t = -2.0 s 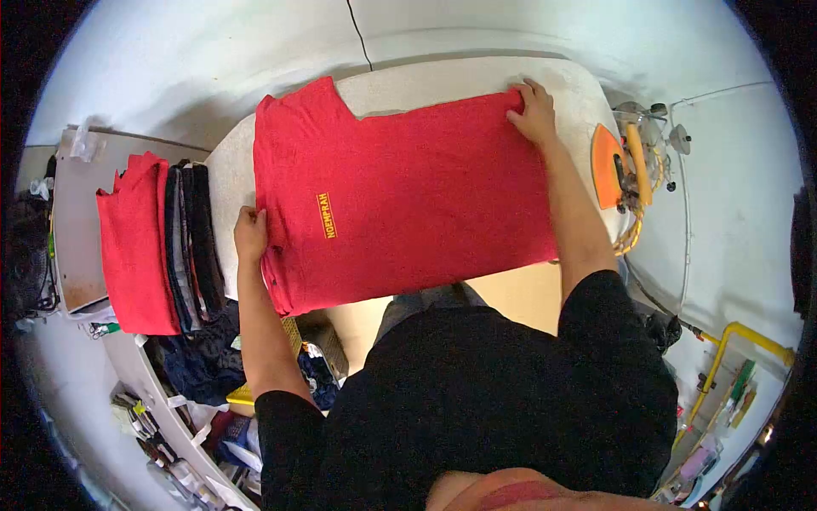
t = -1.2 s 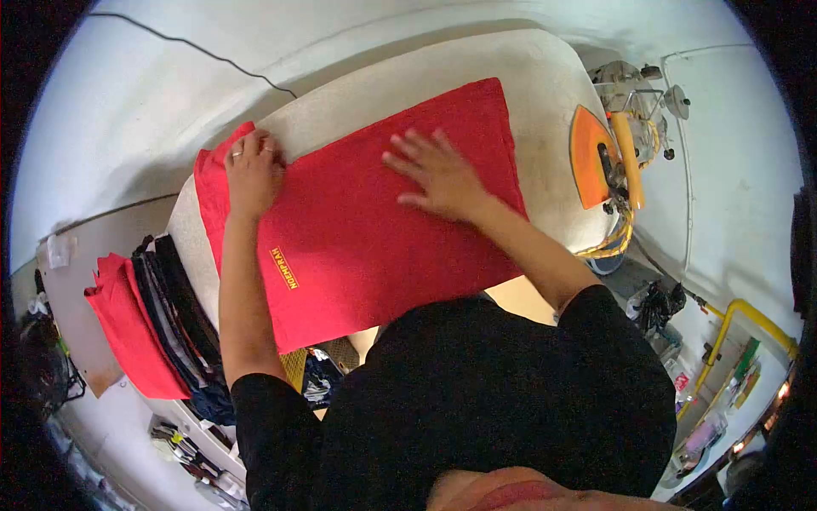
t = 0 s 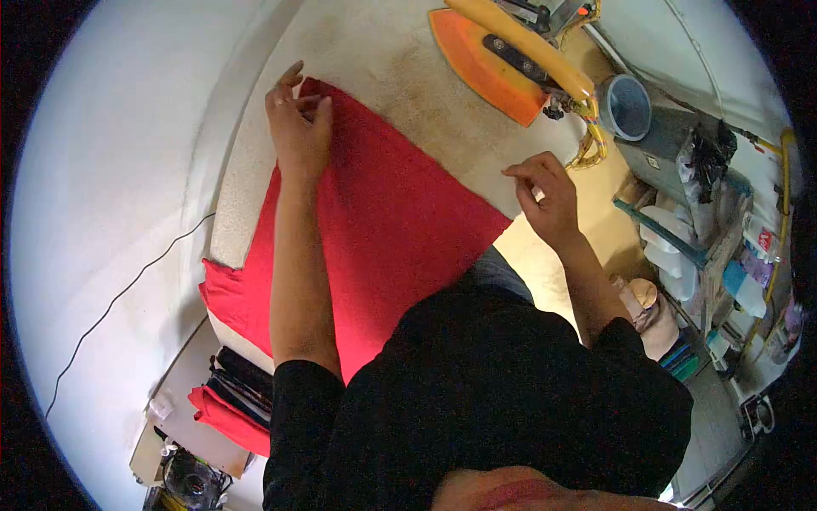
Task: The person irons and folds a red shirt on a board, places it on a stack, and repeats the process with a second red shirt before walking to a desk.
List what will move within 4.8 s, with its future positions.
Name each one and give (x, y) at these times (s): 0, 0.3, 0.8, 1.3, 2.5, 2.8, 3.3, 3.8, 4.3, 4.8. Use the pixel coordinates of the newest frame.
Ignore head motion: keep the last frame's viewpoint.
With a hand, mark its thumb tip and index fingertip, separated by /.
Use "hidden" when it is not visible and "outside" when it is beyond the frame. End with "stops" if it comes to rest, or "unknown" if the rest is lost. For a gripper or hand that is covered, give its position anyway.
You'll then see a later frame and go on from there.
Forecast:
red T-shirt with yellow print: (370, 230) (354, 234) (354, 234) (359, 252) (342, 261) (344, 255) (344, 251) (350, 247) (327, 275) (315, 310)
orange steam iron: (504, 61) (492, 53) (474, 120) (270, 333) (315, 254) (349, 108) (385, 278) (403, 247) (336, 165) (263, 235)
left hand: (329, 101)/(307, 71) (450, 213)/(424, 166) (281, 321)/(261, 308) (284, 376)/(282, 376) (238, 271)/(227, 263) (237, 266)/(228, 260) (271, 156)/(265, 148) (306, 69)/(304, 62) (250, 241)/(245, 233) (235, 283)/(230, 278)
right hand: (524, 180)/(511, 170) (530, 64)/(534, 17) (450, 138)/(459, 88) (255, 366)/(249, 340) (291, 279)/(310, 242) (306, 105)/(349, 93) (380, 310)/(394, 276) (395, 263)/(411, 228) (313, 170)/(326, 123) (242, 254)/(240, 217)

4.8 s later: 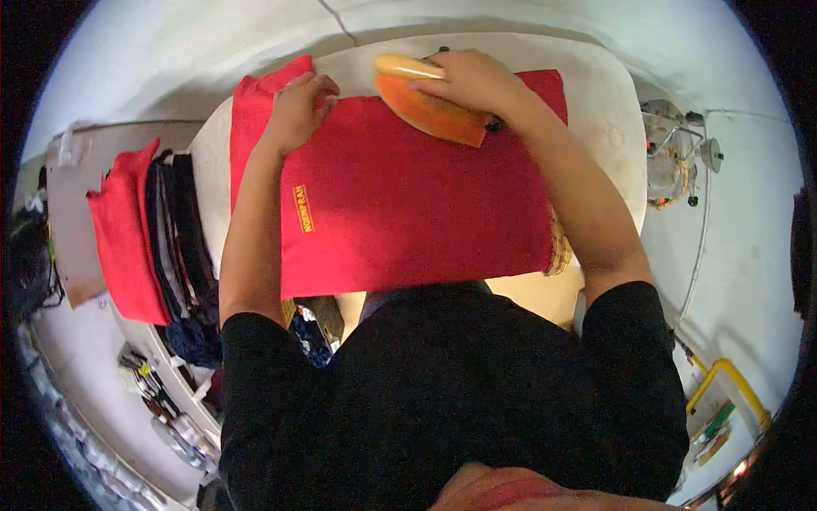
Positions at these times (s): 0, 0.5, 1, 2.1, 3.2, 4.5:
red T-shirt with yellow print: (396, 198) (389, 179) (365, 177) (386, 189) (253, 148) (323, 198)
orange steam iron: (428, 102) (395, 263) (294, 283) (604, 223) (604, 223) (568, 196)
left hand: (330, 102)/(328, 94) (258, 298)/(255, 291) (279, 300)/(279, 289) (311, 322)/(311, 307) (116, 188)/(121, 183) (249, 311)/(250, 309)
right hand: (417, 90)/(432, 71) (413, 288)/(409, 254) (289, 293)/(297, 257) (559, 269)/(562, 266) (606, 71)/(612, 37) (590, 150)/(592, 156)

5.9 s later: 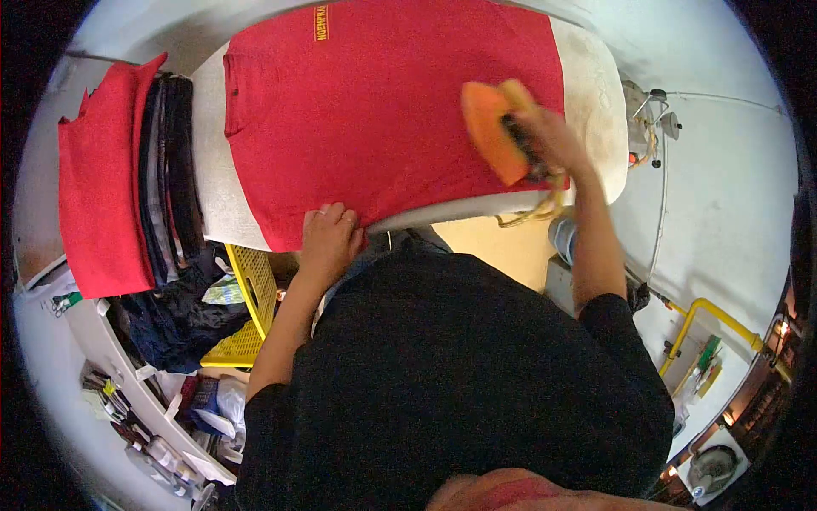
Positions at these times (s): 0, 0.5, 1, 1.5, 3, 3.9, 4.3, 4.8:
red T-shirt with yellow print: (389, 109) (405, 109) (406, 113) (416, 57) (404, 76) (372, 73) (384, 64) (380, 64)
orange steam iron: (500, 130) (495, 156) (625, 156) (625, 156) (610, 153) (414, 124) (420, 192) (445, 169)
left hand: (361, 228)/(353, 217) (287, 219)/(278, 217) (294, 232)/(285, 220) (312, 157)/(309, 132) (303, 104)/(286, 96) (280, 95)/(274, 92) (283, 97)/(276, 93) (295, 69)/(290, 59)
right hand: (511, 122)/(517, 118) (484, 159)/(495, 147) (577, 165)/(591, 152) (613, 26)/(624, 11) (621, 144)/(632, 145) (426, 111)/(446, 94) (442, 200)/(460, 178) (459, 173)/(475, 158)

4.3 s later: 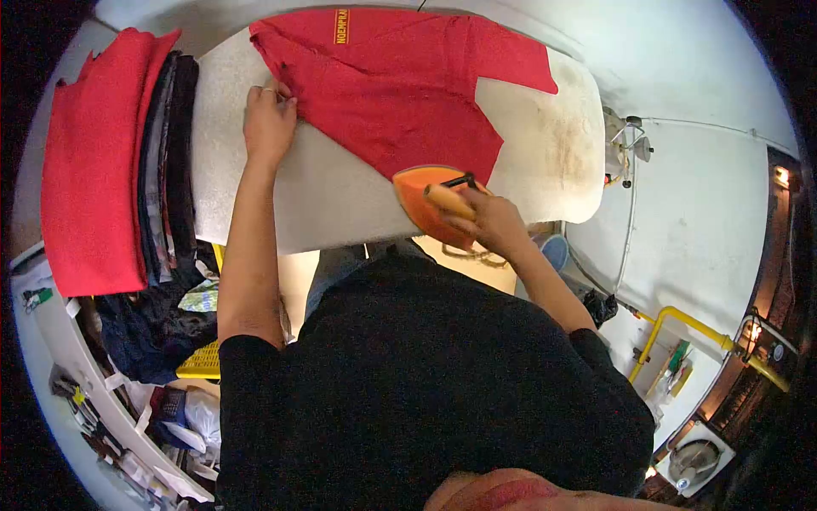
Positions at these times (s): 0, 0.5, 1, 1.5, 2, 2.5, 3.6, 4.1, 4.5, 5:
red T-shirt with yellow print: (402, 77) (398, 75) (429, 82) (424, 65) (472, 87) (472, 87) (433, 171) (363, 254) (353, 245) (425, 159)
orange steam iron: (438, 202) (461, 182) (432, 176) (463, 178) (446, 188) (554, 147) (592, 159) stops
left hand: (297, 95)/(290, 90) (315, 68)/(308, 58) (407, 60)/(408, 43) (504, 124)/(504, 120) (458, 27)/(453, 25) (387, 177)/(375, 161) (295, 310)/(294, 297) (243, 388)/(245, 390) (225, 416)/(224, 413) (111, 190)/(111, 176)
right hand: (449, 211)/(463, 192) (466, 186)/(478, 173) (417, 195)/(429, 173) (452, 191)/(462, 177) (442, 208)/(447, 192) (566, 131)/(567, 134) (499, 222)/(487, 210) (425, 171)/(420, 153) (381, 78)/(387, 63) (561, 109)/(559, 104)

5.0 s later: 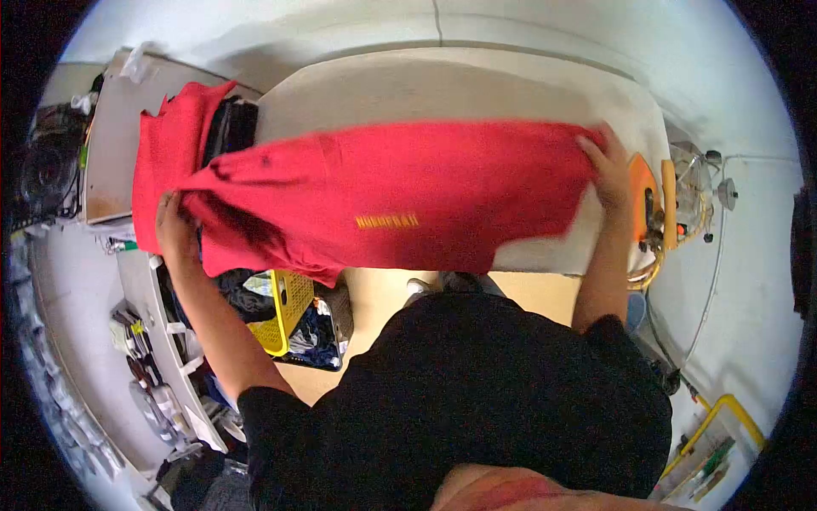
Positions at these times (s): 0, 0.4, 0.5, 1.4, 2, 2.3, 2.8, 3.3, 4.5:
red T-shirt with yellow print: (383, 198) (410, 184) (403, 183) (424, 201) (429, 190) (409, 190) (410, 191) (411, 195) (249, 250)
orange steam iron: (648, 204) (648, 204) (648, 204) (637, 198) (556, 176) (511, 182) (492, 195) (486, 118) (633, 164)
left hand: (179, 196)/(181, 187) (386, 171)/(382, 144) (466, 227)/(473, 207) (492, 117)/(484, 105) (476, 112)/(470, 101) (433, 110)/(426, 103) (417, 105)/(412, 99) (414, 92)/(406, 89) unknown
right hand: (578, 138)/(579, 132) (540, 168)/(549, 163) (531, 187)/(545, 182) (650, 186)/(659, 190) (558, 169)/(574, 166) (517, 169)/(535, 159) (493, 187)/(510, 170) (483, 95)/(501, 92) (563, 237)/(558, 213)

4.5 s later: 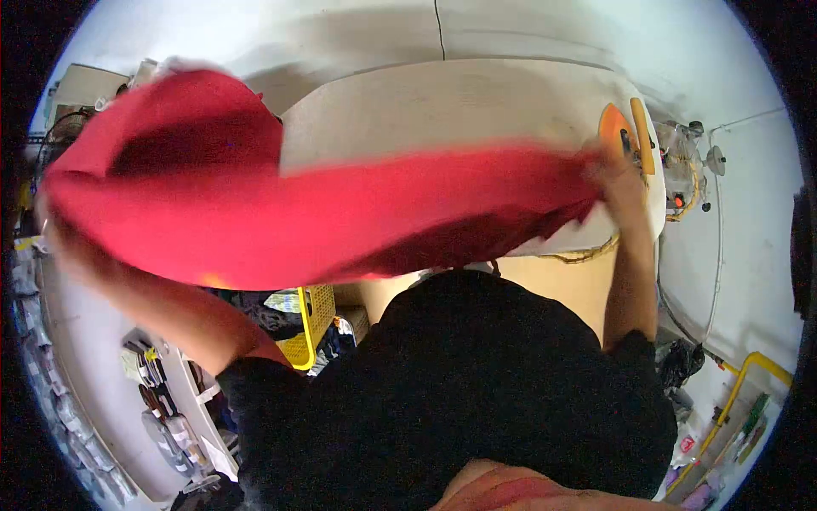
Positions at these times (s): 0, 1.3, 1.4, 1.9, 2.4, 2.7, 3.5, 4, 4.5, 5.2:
red T-shirt with yellow print: (306, 211) (432, 153) (432, 153) (444, 158) (430, 159) (426, 157) (435, 169) (439, 177) (439, 161) (451, 153)
orange steam iron: (625, 138) (625, 138) (625, 138) (625, 138) (591, 135) (437, 200) (589, 189) (447, 145) (531, 133) (472, 201)
left hand: (56, 183)/(66, 152) (314, 251)/(317, 248) (321, 249)/(324, 248) (340, 236)/(328, 228) (413, 239)/(413, 229) (411, 276)/(411, 261) (303, 217)/(304, 222) (308, 215)/(305, 220) (310, 215)/(305, 219) (438, 92)/(432, 81)
right hand: (576, 181)/(567, 165) (595, 220)/(593, 209) (595, 220)/(593, 210) (638, 183)/(636, 171) (595, 115)/(600, 115) (434, 194)/(445, 174) (595, 169)/(601, 183) (443, 130)/(459, 127) (534, 121)/(548, 133) (470, 219)/(477, 200)

